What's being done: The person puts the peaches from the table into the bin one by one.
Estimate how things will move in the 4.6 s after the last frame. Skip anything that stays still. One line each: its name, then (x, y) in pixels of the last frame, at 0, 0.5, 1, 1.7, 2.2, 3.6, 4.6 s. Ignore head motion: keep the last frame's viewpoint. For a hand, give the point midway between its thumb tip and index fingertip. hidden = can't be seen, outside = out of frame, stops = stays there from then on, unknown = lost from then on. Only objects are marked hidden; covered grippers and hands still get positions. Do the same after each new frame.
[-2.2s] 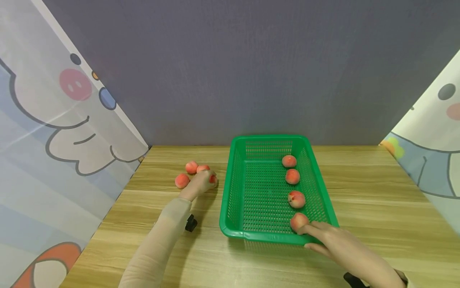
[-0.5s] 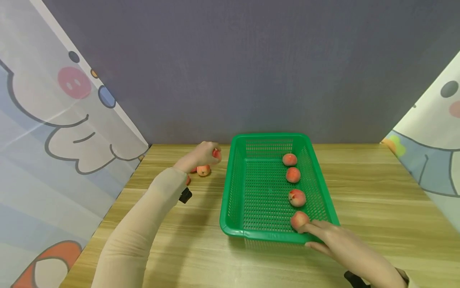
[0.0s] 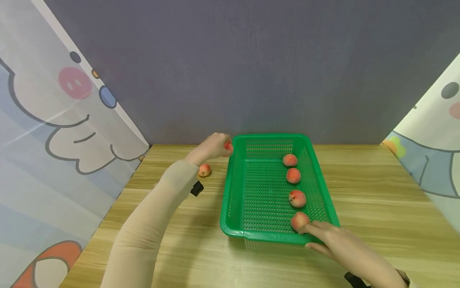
red-pink peach: (228, 147) (243, 143) (257, 145) (266, 149) (267, 155) hidden hidden
left hand: (227, 149) (246, 143) (261, 144) (266, 150) (269, 156) (266, 164) (266, 163)

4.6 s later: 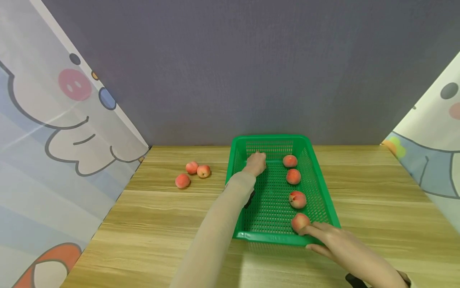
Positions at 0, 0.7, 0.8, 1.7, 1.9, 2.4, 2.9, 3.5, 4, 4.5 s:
left hand: (266, 164) (268, 160) (268, 160) (275, 159) (276, 159) (278, 159) (273, 157) (262, 157) (244, 155) (222, 158)

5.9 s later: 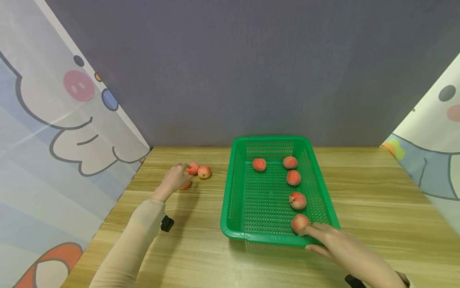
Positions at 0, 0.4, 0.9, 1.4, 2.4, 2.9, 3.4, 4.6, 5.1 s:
pink peach: (184, 182) (184, 182) (185, 181) (184, 180) (183, 179) (185, 175) (188, 170) (220, 156) (236, 155)
left hand: (188, 174) (184, 176) (184, 178) (184, 179) (183, 180) (184, 177) (188, 172) (222, 156) (239, 155)

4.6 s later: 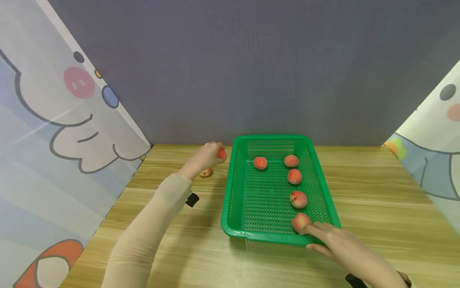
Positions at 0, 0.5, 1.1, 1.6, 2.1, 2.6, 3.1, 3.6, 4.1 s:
pink peach: (221, 154) (237, 153) (257, 156) (264, 160) (266, 164) (266, 169) (265, 173) (263, 175) (263, 176)
left hand: (223, 154) (240, 153) (262, 156) (269, 160) (270, 164) (268, 171) (267, 174) stops

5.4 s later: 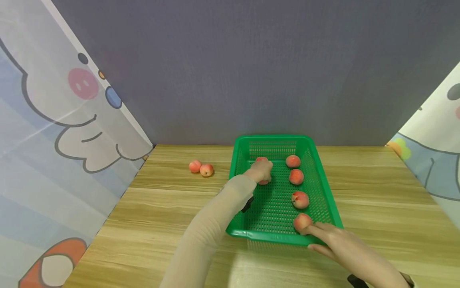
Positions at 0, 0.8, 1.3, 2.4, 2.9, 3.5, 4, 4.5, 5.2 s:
left hand: (271, 179) (274, 176) (275, 173) (263, 158) (244, 155) (226, 153) (217, 158) (213, 163) (211, 168)

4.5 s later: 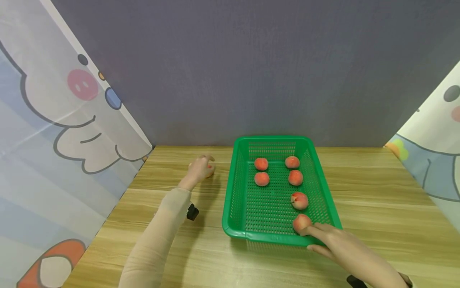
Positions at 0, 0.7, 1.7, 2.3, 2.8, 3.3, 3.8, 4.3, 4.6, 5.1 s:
pink-yellow peach: (208, 170) (207, 170) (207, 170) (209, 170) (212, 167) (215, 162) (219, 158) (229, 153) (236, 151) (249, 154)
left hand: (213, 164) (211, 169) (209, 171) (212, 170) (214, 167) (216, 162) (219, 160) (228, 155) (238, 152) (252, 154)

